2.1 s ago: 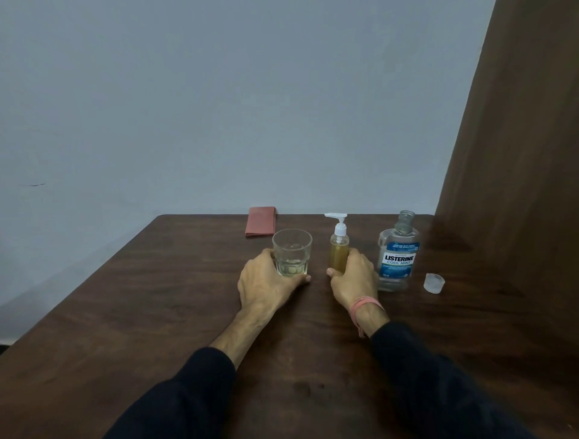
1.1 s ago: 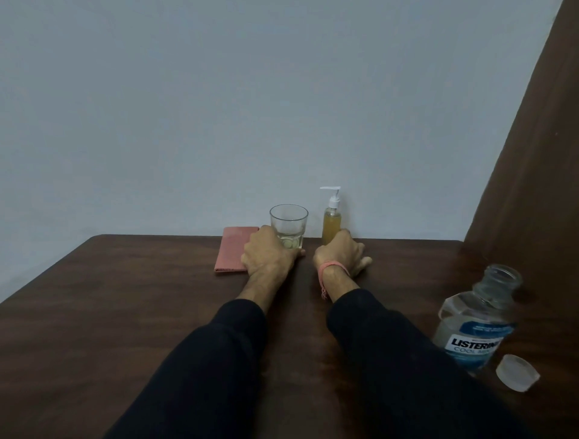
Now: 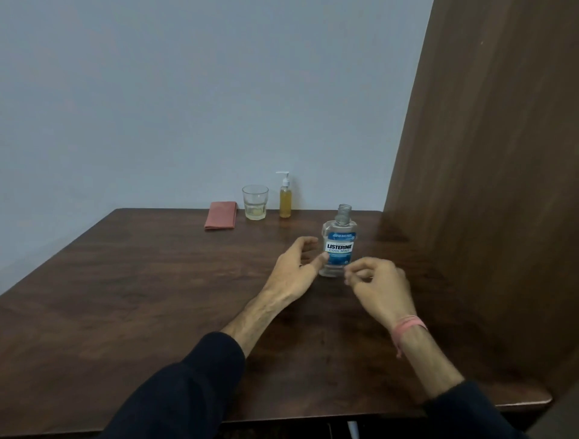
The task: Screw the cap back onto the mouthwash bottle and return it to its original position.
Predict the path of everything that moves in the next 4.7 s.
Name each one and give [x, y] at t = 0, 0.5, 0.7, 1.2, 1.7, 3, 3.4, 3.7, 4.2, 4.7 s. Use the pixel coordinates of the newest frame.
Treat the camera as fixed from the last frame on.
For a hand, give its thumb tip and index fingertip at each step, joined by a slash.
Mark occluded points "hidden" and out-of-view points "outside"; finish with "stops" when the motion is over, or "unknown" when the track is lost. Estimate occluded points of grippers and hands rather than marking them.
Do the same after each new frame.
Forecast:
Listerine mouthwash bottle: [338, 244] [327, 236] [286, 236] [303, 255] [301, 257] [307, 258] [308, 257] [308, 254] [306, 252] [331, 217]
translucent white bottle cap: hidden [361, 255] [339, 233] [340, 214] [328, 220] [327, 220] [327, 220] [327, 220] [309, 215] [335, 187]
left hand: [328, 254]/[317, 239] [324, 246]/[316, 229] [284, 247]/[278, 227] [302, 256]/[305, 241] [300, 256]/[303, 242] [308, 264]/[309, 248] [309, 264]/[309, 246] [309, 263]/[305, 247] [302, 275]/[294, 253] [330, 232]/[318, 222]
right hand: [349, 275]/[347, 272] [352, 260]/[357, 249] [330, 236]/[342, 228] [347, 214]/[342, 209] [332, 225]/[329, 212] [332, 224]/[326, 207] [332, 225]/[328, 210] [329, 229]/[330, 203] [308, 272]/[307, 252] [330, 235]/[333, 224]

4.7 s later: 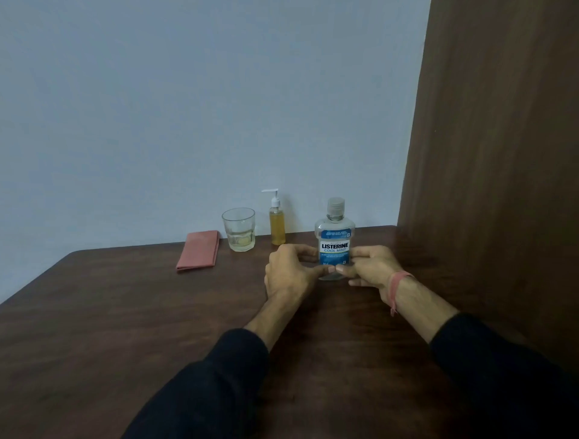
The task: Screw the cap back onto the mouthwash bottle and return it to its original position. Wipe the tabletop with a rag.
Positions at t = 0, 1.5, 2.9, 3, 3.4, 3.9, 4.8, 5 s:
Listerine mouthwash bottle: [335, 245] [323, 213] stops
translucent white bottle cap: [336, 206] [324, 182] stops
folded pink rag: [198, 251] [198, 251] outside outside outside [446, 394] [430, 298] [355, 292]
left hand: [335, 265]/[317, 252] [192, 263]/[187, 263] [213, 348]/[210, 340] [212, 347]/[210, 336] [204, 345]/[204, 323] [207, 346]/[205, 325] [184, 329]/[190, 300] [185, 327]/[191, 293]
right hand: [335, 268]/[337, 252] [297, 282]/[303, 267] outside outside outside [396, 397]/[391, 353] [391, 299]/[390, 278] [308, 301]/[310, 277]

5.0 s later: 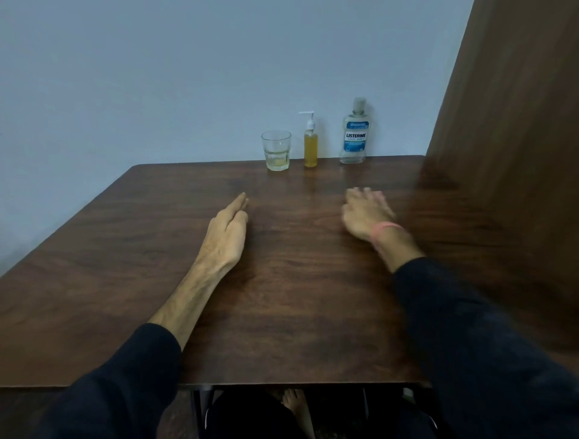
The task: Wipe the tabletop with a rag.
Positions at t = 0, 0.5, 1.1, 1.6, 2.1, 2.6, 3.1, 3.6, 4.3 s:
folded pink rag: [378, 198] [327, 264] [290, 298] [303, 284] [317, 268] [387, 210] [303, 261] [326, 251] [304, 303]
left hand: [241, 214]/[243, 193] [255, 209]/[251, 189] [249, 201]/[256, 190] [235, 192]/[249, 185] [222, 187]/[244, 191] [230, 187]/[251, 190] [223, 188]/[248, 197] [223, 181]/[251, 195] [242, 195]/[257, 206]
right hand: [336, 207]/[339, 190] [308, 304]/[296, 268] [242, 320]/[243, 282] [355, 245]/[352, 221] [301, 308]/[286, 274] [343, 217]/[341, 198] [293, 297]/[276, 266] [271, 251]/[262, 227] [300, 288]/[313, 270]

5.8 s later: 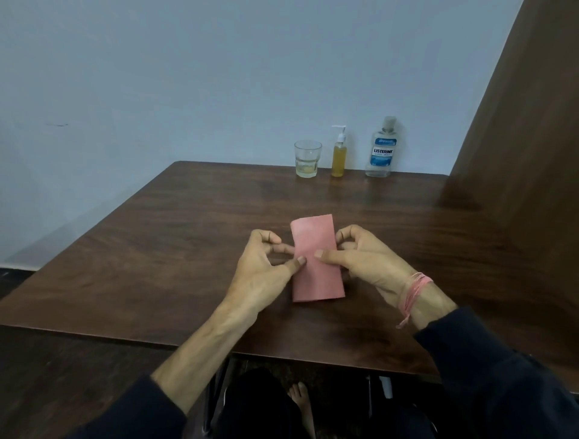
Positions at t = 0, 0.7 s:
folded pink rag: [317, 258] [267, 173]
left hand: [300, 255]/[278, 241] [259, 175]/[251, 164]
right hand: [316, 253]/[329, 241] [273, 187]/[274, 167]

